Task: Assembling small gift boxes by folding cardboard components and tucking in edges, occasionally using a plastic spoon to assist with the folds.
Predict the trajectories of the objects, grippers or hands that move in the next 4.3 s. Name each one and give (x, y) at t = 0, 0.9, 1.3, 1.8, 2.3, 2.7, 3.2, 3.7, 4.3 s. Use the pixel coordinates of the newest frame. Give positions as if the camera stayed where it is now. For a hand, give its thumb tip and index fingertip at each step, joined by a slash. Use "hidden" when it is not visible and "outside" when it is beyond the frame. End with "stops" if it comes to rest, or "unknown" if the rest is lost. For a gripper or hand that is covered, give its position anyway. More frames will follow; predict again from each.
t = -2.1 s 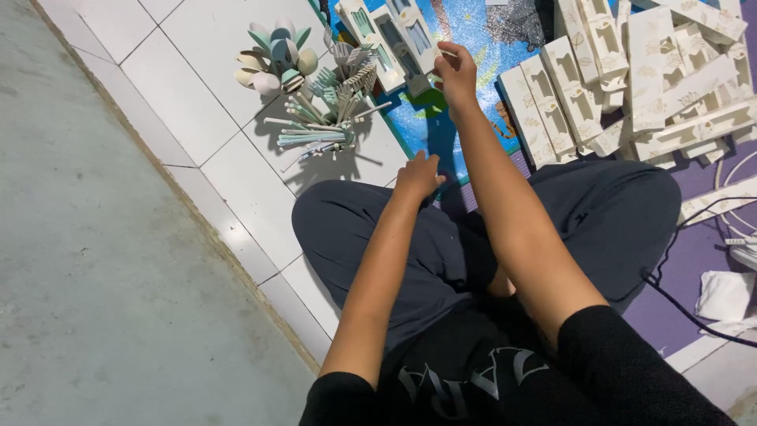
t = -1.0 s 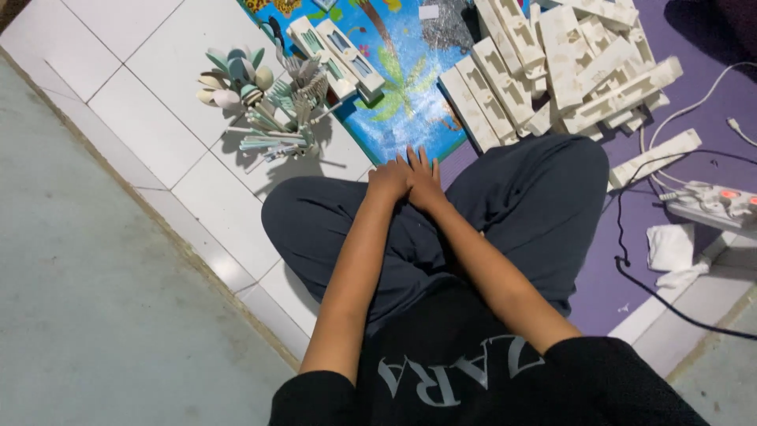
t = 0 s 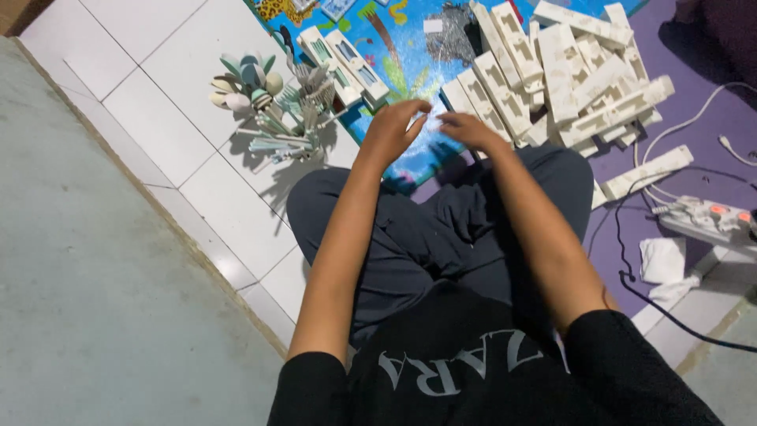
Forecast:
white windowed cardboard gift box: (496, 45) (500, 29) (467, 20) (408, 55) (414, 52) (430, 42) (428, 45) (430, 49) (423, 59)
left hand: (425, 119)/(429, 108) (412, 131)/(413, 124) (427, 118)/(428, 97) (408, 104)/(402, 87) (414, 105)/(401, 81) (423, 113)/(414, 73) (420, 125)/(421, 81) (429, 124)/(419, 80) (423, 110)/(411, 74)
right hand: (436, 129)/(437, 120) (527, 69)/(534, 54) (477, 67)/(489, 57) (426, 118)/(420, 116) (429, 124)/(434, 105) (439, 114)/(446, 94) (440, 112)/(445, 91) (440, 114)/(449, 94) (435, 120)/(440, 96)

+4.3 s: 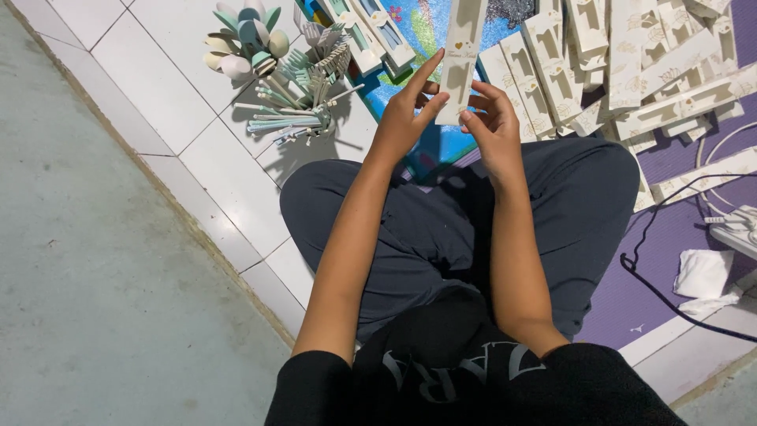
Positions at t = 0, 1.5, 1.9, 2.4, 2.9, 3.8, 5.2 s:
white windowed cardboard gift box: (461, 50) (448, 61) (455, 65) (470, 53) (475, 65) (474, 68) (480, 82)
mint green plastic spoon: hidden hidden hidden hidden hidden (240, 38) (484, 71)
left hand: (449, 100)/(440, 54) (444, 98)/(426, 45) (449, 98)/(429, 49) (448, 100)/(433, 61) (459, 99)/(445, 58) (457, 102)/(446, 62) (461, 100)/(462, 97)
right hand: (462, 114)/(473, 84) (455, 122)/(462, 89) (487, 102)/(493, 75) (303, 11)/(319, 25) (267, 66)/(258, 56) (249, 48)/(249, 36) (517, 19)/(518, 14)

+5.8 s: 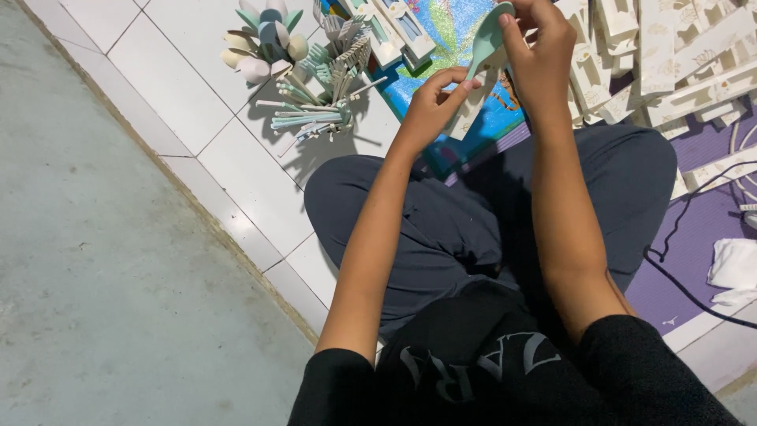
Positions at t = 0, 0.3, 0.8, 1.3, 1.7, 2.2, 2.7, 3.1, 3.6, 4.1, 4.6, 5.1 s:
white windowed cardboard gift box: (486, 73) (474, 68) (474, 54) (458, 48) (459, 50) (481, 42) (463, 53) (457, 46) (458, 47) (468, 52) (477, 56) (489, 68)
mint green plastic spoon: (477, 62) (466, 54) (460, 56) (444, 48) (446, 51) (459, 60) (447, 60) (439, 60) (441, 56) (451, 57) (458, 59) (471, 67)
mint green plastic fork: hidden hidden hidden hidden hidden (349, 44) outside (540, 54) (515, 53) (513, 48) (517, 44) (486, 72)
left hand: (471, 87)/(476, 87) (458, 79)/(466, 76) (447, 70)/(453, 66) (442, 71)/(446, 67) (442, 74)/(447, 71) (449, 91)/(448, 88) (452, 80)/(453, 78) (446, 80)/(446, 78) (448, 77)/(449, 75) (457, 80)/(459, 76) (462, 82)/(465, 78) (470, 93)/(471, 84)

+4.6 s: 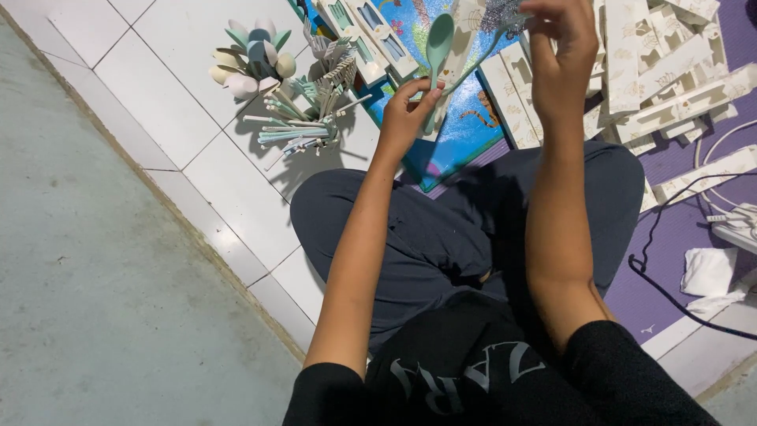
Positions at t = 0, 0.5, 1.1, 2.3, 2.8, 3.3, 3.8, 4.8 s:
white windowed cardboard gift box: (452, 69) (465, 80) stops
mint green plastic spoon: (434, 71) (448, 79) stops
mint green plastic fork: (485, 56) (458, 82) (455, 82) stops
right hand: (535, 30)/(526, 8) (481, 37)/(479, 28) (477, 35)/(474, 26) (469, 29)/(466, 22) (460, 31)/(457, 23) (461, 34)/(459, 29) (465, 28)/(463, 19) (464, 22)/(464, 15)

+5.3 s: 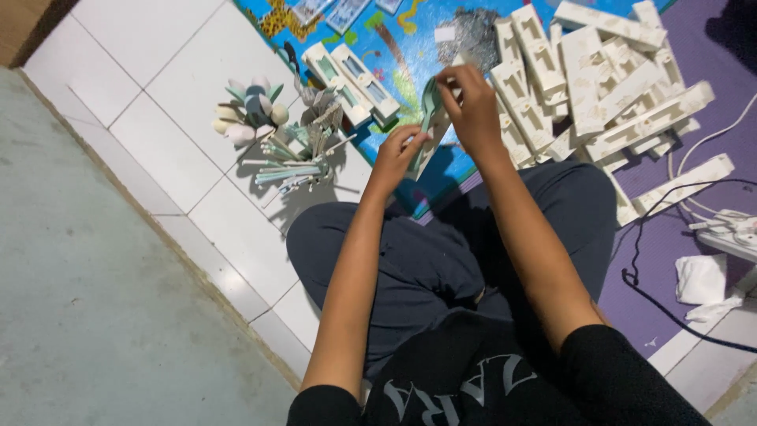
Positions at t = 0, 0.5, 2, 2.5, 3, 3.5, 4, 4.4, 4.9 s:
white windowed cardboard gift box: (435, 124) (429, 142) (434, 130) (439, 111) (438, 108) (420, 80) stops
mint green plastic spoon: (426, 121) (426, 131) (437, 133) (449, 118) (449, 118) (533, 54) (522, 34) (526, 35) (542, 33)
mint green plastic fork: (428, 122) (429, 133) (440, 135) (452, 119) (452, 120) (535, 56) (526, 35) (530, 36) (544, 33)
left hand: (424, 135)/(428, 139) (420, 146)/(418, 143) (423, 151)/(419, 145) (421, 147)/(417, 139) (421, 142)/(417, 135) (414, 132)/(398, 116) (416, 135)/(396, 93) stops
right hand: (439, 87)/(438, 80) (442, 120)/(448, 104) (459, 110)/(457, 100) (475, 102)/(474, 89) (478, 102)/(477, 89) (577, 42)/(589, 25) (570, 27)/(583, 3) (573, 30)/(585, 9) (588, 27)/(603, 5)

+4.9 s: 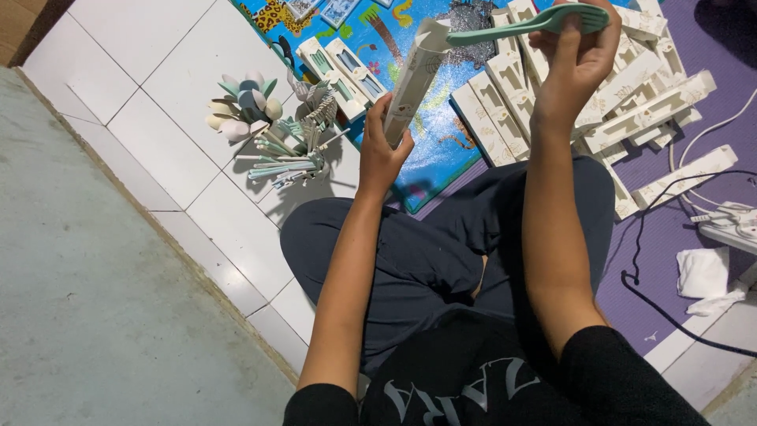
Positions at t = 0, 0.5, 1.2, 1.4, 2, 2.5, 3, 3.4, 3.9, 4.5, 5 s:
white windowed cardboard gift box: (414, 85) (420, 87) (425, 90) (425, 90) (426, 91) (426, 91) (427, 92) (426, 92) (424, 92) (428, 94) (434, 100)
mint green plastic spoon: (526, 30) (508, 31) (460, 57) (451, 69) (436, 85) (428, 92) (429, 94) (427, 95) (424, 96) (427, 98) (434, 106)
mint green plastic fork: (529, 30) (511, 32) (463, 59) (453, 70) (438, 86) (431, 93) (431, 95) (429, 96) (426, 97) (429, 99) (436, 107)
left hand: (407, 137)/(390, 96) (407, 140)/(395, 99) (408, 141)/(400, 101) (409, 142)/(401, 101) (409, 143)/(401, 102) (409, 143)/(401, 102) (411, 143)/(402, 101) (411, 142)/(401, 101) (409, 141)/(400, 101) (410, 142)/(405, 99) (411, 147)/(409, 102)
right hand: (573, 21)/outside (546, 14)/outside (486, 37)/(493, 15) (476, 38)/(490, 19) (452, 54)/(467, 39) (455, 49)/(468, 35) (455, 49)/(461, 43) (456, 54)/(460, 40) (451, 56)/(451, 51) (456, 65)/(452, 61) (454, 89)/(459, 81)

